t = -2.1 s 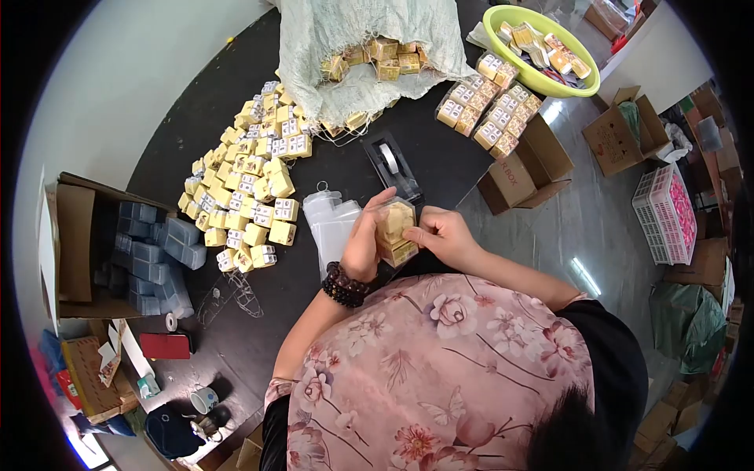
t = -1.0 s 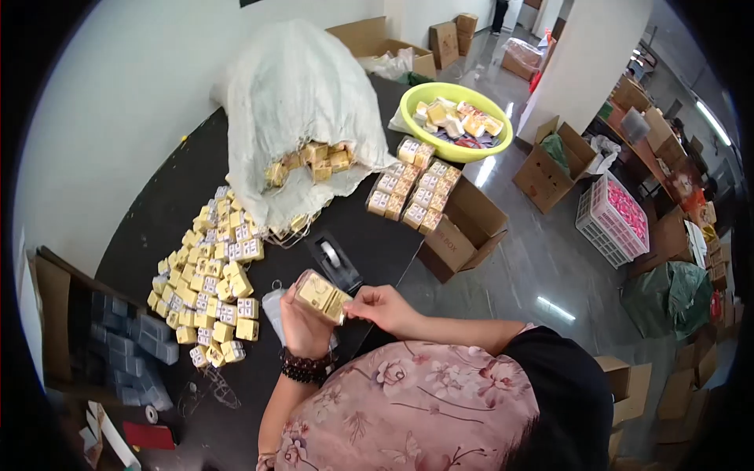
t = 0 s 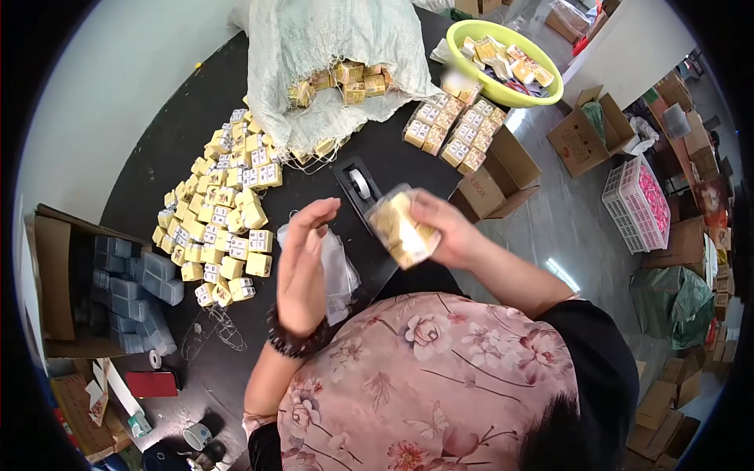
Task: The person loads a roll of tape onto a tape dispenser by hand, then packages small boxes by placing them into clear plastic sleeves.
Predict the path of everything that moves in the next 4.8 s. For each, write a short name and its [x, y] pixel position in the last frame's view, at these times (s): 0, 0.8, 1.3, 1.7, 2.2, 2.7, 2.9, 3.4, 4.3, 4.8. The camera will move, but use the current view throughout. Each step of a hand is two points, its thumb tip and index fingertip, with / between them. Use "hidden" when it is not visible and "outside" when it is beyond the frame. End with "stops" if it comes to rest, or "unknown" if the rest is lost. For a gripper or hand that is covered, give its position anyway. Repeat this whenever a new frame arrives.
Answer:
clear pack filled with yellow boxes: [403, 226] hidden hidden hidden hidden [447, 92] stops
large white woven sack: [333, 65] [333, 65] [328, 71] [364, 61] [343, 59] stops
clear plastic sleeve: hidden hidden hidden hidden [315, 257] [300, 257] [297, 269] [279, 279] [315, 312] [305, 300]
left hand: [313, 234]/[328, 205] [250, 438]/[256, 420] [223, 376]/[219, 353] [197, 303]/[189, 283] [308, 277]/[282, 260] [274, 289]/[274, 285] [272, 291]/[273, 285] [285, 290]/[240, 269] [316, 332]/[316, 320] [317, 326]/[314, 316]
right hand: [412, 206]/[397, 200] [389, 102]/[385, 82] [294, 94]/[285, 76] [332, 57]/[318, 46] [362, 78]/[360, 67] [448, 95]/[454, 85] [450, 95]/[460, 81] [301, 268]/[294, 264] [319, 312]/[305, 301] [317, 286]/[288, 263]

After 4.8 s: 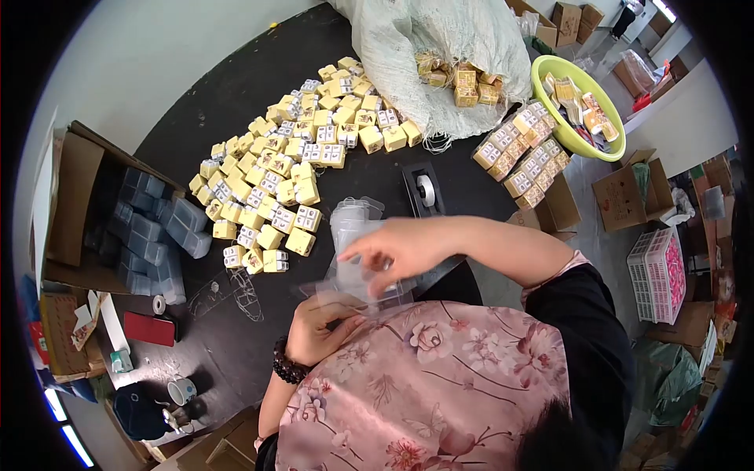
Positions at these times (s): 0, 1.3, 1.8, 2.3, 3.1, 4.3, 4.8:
clear plastic sleeve: [353, 294] [321, 253] [316, 257] [346, 244] [344, 299] [328, 303] [317, 307]
small gold box with barcode: [464, 81] [361, 222] [353, 245] [353, 234] [334, 296] [322, 295] [312, 297]
left hand: [357, 322]/[358, 312] [328, 284]/[318, 247] [338, 290]/[335, 270] [352, 343]/[360, 314] [336, 301]/[321, 271] [323, 296]/[318, 275] [315, 302]/[305, 275]
right hand: [371, 284]/[344, 253] [377, 226]/[371, 187] [373, 252]/[363, 212] [376, 242]/[374, 199] [347, 275]/[338, 269] [336, 284]/[329, 278] [327, 279]/[321, 277]

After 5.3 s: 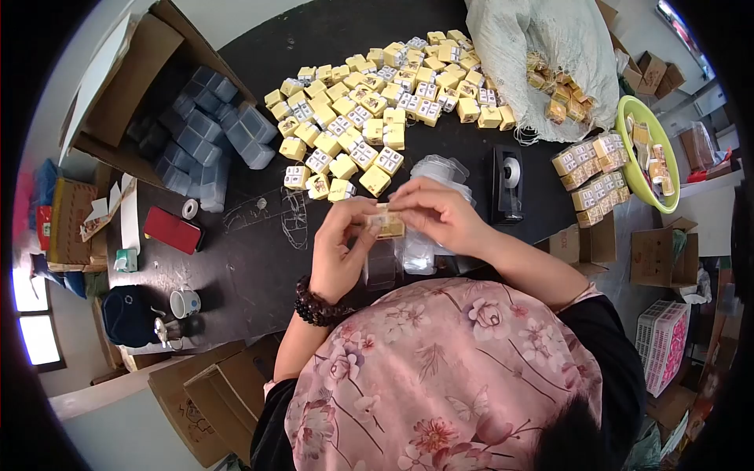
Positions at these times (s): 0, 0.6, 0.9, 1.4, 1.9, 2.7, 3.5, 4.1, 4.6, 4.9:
clear plastic sleeve: [383, 241] [356, 223] [372, 198] [400, 210] [429, 196] [447, 211] [466, 252] [475, 254] [499, 259] [508, 248]
small gold box with barcode: [385, 224] [326, 210] [349, 196] [409, 224] [417, 203] [431, 225] [467, 271] [471, 273] [493, 278] [502, 266]
small yellow box with white patterned end: [389, 161] [394, 154] [443, 167] [480, 179] [472, 179] [440, 204] [456, 242] [468, 244] [491, 252] [503, 241]
left hand: [375, 227]/[374, 211] [304, 211]/[312, 203] [325, 195]/[347, 178] [392, 226]/[395, 197] [420, 214]/[397, 173] [452, 236]/[429, 180] [426, 217]/[458, 210] [462, 257]/[465, 217] [480, 247]/[490, 229] [498, 220]/[509, 216]
right hand: [407, 214]/[399, 207] [391, 159]/[387, 143] [462, 150]/[421, 148] [511, 161]/[477, 146] [477, 184]/[468, 163] [475, 222]/[474, 209] [466, 246]/[459, 216] [479, 237]/[480, 228] [503, 248]/[493, 239] [538, 225]/[534, 213]

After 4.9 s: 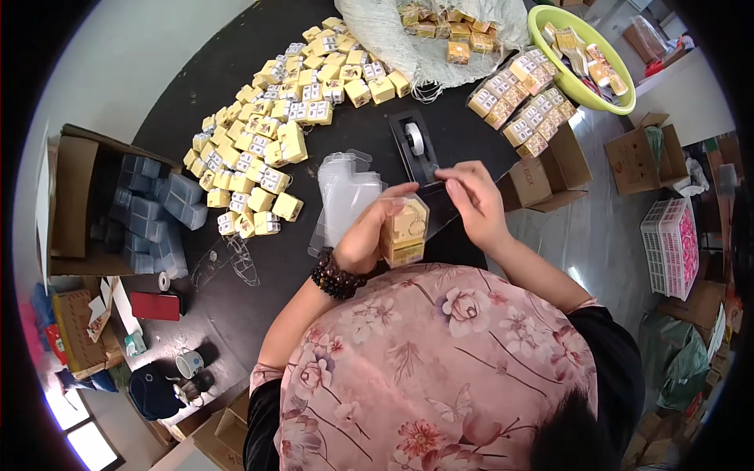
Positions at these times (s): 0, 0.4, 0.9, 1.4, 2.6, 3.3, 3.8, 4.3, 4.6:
clear plastic sleeve: [404, 231] [408, 214] [408, 209] [406, 213] [402, 203] [515, 76] stops
small gold box with barcode: [406, 251] [411, 231] [408, 227] [410, 232] [413, 221] [507, 83] [518, 89] stops
small yellow box with white patterned end: [405, 221] [408, 203] [408, 201] [405, 203] [394, 194] [514, 74] stops
clear plastic sleeve: hidden hidden hidden hidden [364, 212] [364, 212] [350, 191] [365, 259] [354, 253]
left hand: [396, 200]/[417, 188] [401, 177]/[422, 181] [414, 200]/[404, 163] [393, 182]/[416, 174] [378, 176]/[415, 181] [331, 217]/[302, 189] [351, 221]/[323, 187] [348, 265]/[344, 255] [353, 276]/[349, 262]
right hand: [450, 187]/[441, 175] [442, 174]/[439, 179] [442, 205]/[440, 211] [429, 201]/[443, 201] [421, 228]/[441, 231] [511, 90]/[530, 75] [371, 210]/[369, 212] [366, 270]/[348, 242] [366, 262]/[361, 245]

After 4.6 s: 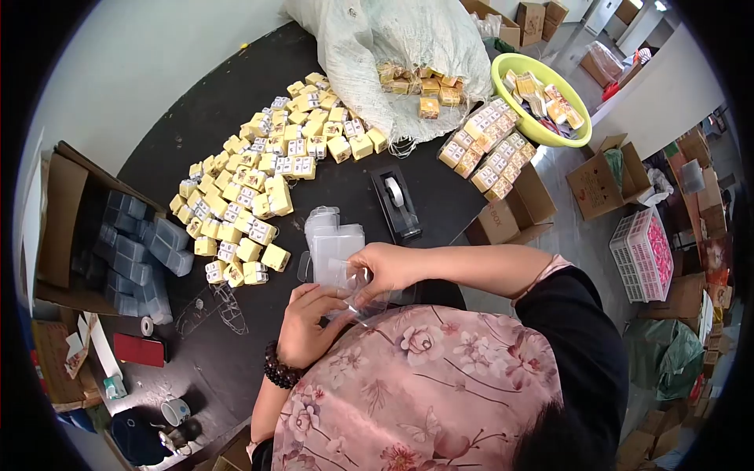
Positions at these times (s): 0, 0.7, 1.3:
clear plastic sleeve: [353, 294] [285, 239] [258, 277]
small gold box with barcode: [429, 107] [385, 121] [325, 279]
left hand: [349, 317]/[344, 305] [312, 294]/[291, 247] [338, 290]/[263, 238]
right hand: [359, 305]/[352, 291] [394, 121]/[385, 106] [357, 262]/[336, 250]

